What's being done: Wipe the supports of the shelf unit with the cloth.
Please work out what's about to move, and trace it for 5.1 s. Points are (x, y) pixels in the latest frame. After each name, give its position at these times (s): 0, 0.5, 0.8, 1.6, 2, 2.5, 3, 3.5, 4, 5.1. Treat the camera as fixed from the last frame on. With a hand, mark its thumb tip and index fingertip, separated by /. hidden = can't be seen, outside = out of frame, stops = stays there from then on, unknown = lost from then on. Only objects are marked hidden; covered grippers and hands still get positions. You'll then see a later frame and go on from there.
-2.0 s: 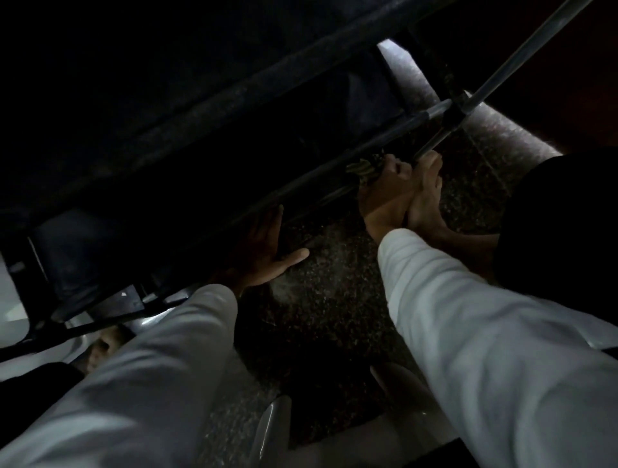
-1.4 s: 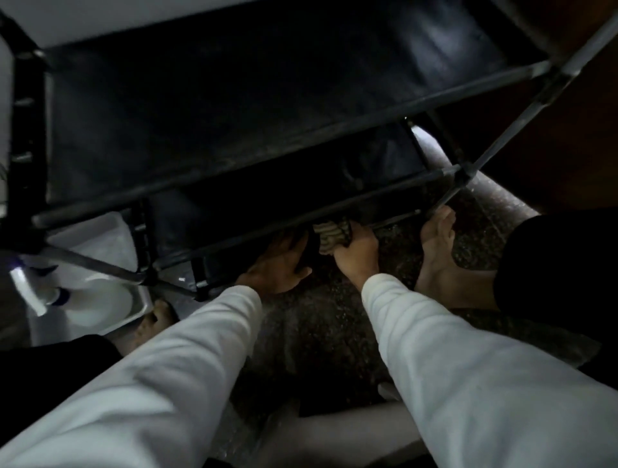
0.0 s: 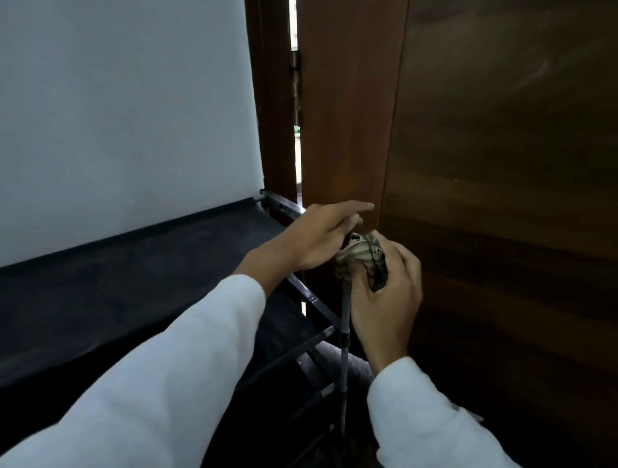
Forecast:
striped beige cloth: (360, 257) (350, 286) (357, 256) (349, 286) (348, 270) (352, 271) (344, 305) (350, 273) (342, 309) (348, 369)
left hand: (351, 217)/(368, 207) (340, 216)/(359, 210) (337, 213)/(359, 207) (335, 206)/(352, 190) (335, 204)/(354, 188) (339, 208)/(356, 193) (351, 226)/(361, 233) (352, 225)/(362, 234) (351, 224)/(358, 232) (341, 312)/(347, 300)
right hand: (355, 265)/(374, 233) (347, 293)/(359, 265) (354, 258)/(373, 234) (343, 289)/(357, 268) (343, 278)/(363, 251) (347, 274)/(365, 251) (334, 312)/(336, 296) (343, 280)/(343, 257) (336, 317)/(344, 292) (343, 375)/(353, 357)

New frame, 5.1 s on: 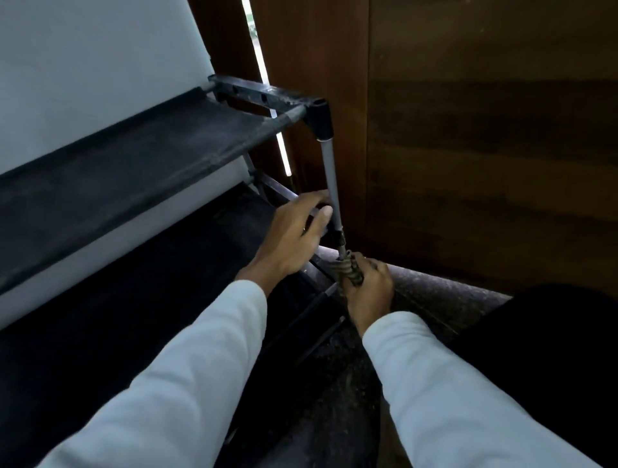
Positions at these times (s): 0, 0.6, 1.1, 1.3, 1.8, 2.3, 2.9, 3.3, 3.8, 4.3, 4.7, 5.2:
striped beige cloth: (349, 268) (349, 234) (348, 264) (347, 242) (349, 274) (346, 250) (348, 280) (353, 279) (362, 297) (354, 293) (354, 314) (354, 302)
left hand: (329, 208)/(336, 195) (333, 208)/(347, 203) (332, 208)/(345, 199) (330, 206)/(344, 198) (332, 207)/(347, 201) (331, 206)/(347, 205) (331, 207)/(346, 211) (338, 211)/(345, 208) (324, 273)/(333, 266) (337, 300)/(345, 264) (336, 297)/(345, 265) (334, 295)/(347, 266)
right hand: (344, 274)/(353, 256) (344, 240)/(357, 215) (343, 261)/(348, 246) (342, 251)/(357, 229) (340, 277)/(349, 261) (339, 253)/(348, 237) (347, 288)/(349, 269) (354, 286)/(348, 278) (357, 297)/(364, 288) (343, 300)/(349, 283) (351, 315)/(356, 305) (345, 309)/(354, 293)

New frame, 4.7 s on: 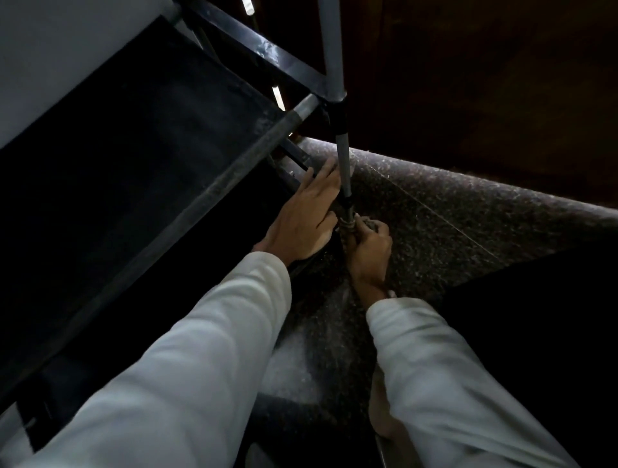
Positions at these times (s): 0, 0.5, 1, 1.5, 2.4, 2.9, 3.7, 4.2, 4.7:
striped beige cloth: (353, 226) (354, 212) (351, 222) (355, 207) (341, 83) (349, 126) outside hidden outside
left hand: (331, 211)/(344, 166) (328, 209)/(346, 166) (324, 210)/(344, 168) (330, 211)/(346, 157) (278, 252)/(299, 165) (283, 226)/(290, 136) outside unknown
right hand: (350, 228)/(355, 215) (343, 222)/(354, 200) (345, 230)/(356, 209) (348, 216)/(366, 188) (317, 91)/(352, 26) (332, 141)/(362, 86) outside unknown

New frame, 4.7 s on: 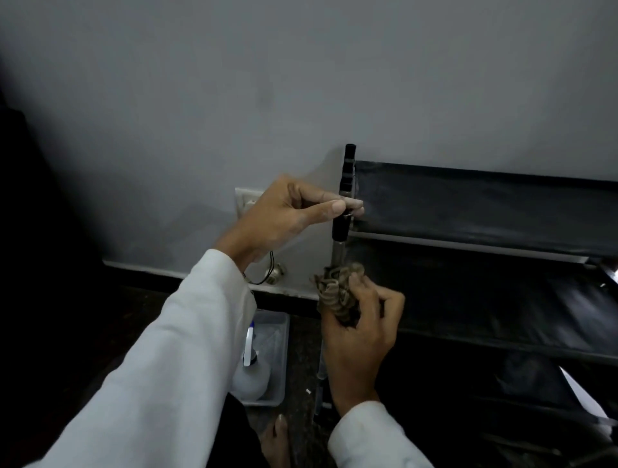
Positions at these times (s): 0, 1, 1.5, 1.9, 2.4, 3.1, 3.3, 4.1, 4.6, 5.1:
striped beige cloth: (337, 290) (337, 307) (346, 268) (340, 318) (330, 373) (335, 344) (331, 353) (327, 346) (322, 367) (326, 369)
left hand: (341, 207)/(353, 194) (340, 209)/(350, 194) (339, 207)/(349, 197) (338, 208)/(351, 200) (324, 256)/(324, 240) (325, 311)/(321, 328) (320, 311)/(326, 309) (321, 313)/(324, 316) (320, 314)/(324, 312) (298, 306)/(311, 294)
right hand: (329, 293)/(349, 280) (321, 306)/(344, 284) (325, 271)/(351, 253) (322, 317)/(356, 301) (316, 377)/(336, 365) (315, 346)/(341, 345) (315, 353)/(338, 350) (316, 350)/(325, 327) (316, 381)/(327, 346) (320, 379)/(333, 352)

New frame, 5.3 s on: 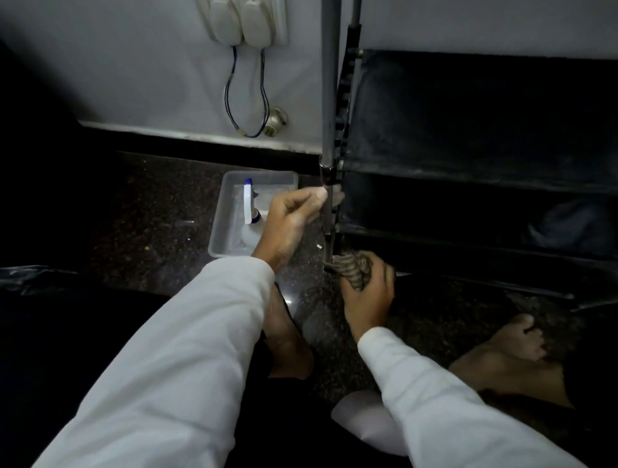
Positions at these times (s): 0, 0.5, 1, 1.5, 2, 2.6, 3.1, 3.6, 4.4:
striped beige cloth: (351, 268) (338, 254) (334, 249) (335, 251) (337, 247) (356, 236) (345, 265) (264, 227) (260, 163)
left hand: (320, 196)/(334, 193) (316, 207)/(340, 207) (324, 216)/(339, 216) (324, 209)/(346, 220) (324, 211)/(344, 223) (319, 220)/(335, 216) (315, 244)/(317, 239) (230, 208)/(249, 210) (225, 159)/(252, 166)
right hand: (345, 276)/(361, 255) (334, 257)/(340, 249) (321, 252)/(335, 240) (323, 257)/(327, 245) (326, 248)/(336, 236) (350, 253)/(358, 221) (337, 275)/(359, 248) (252, 231)/(272, 211) (262, 168)/(265, 167)

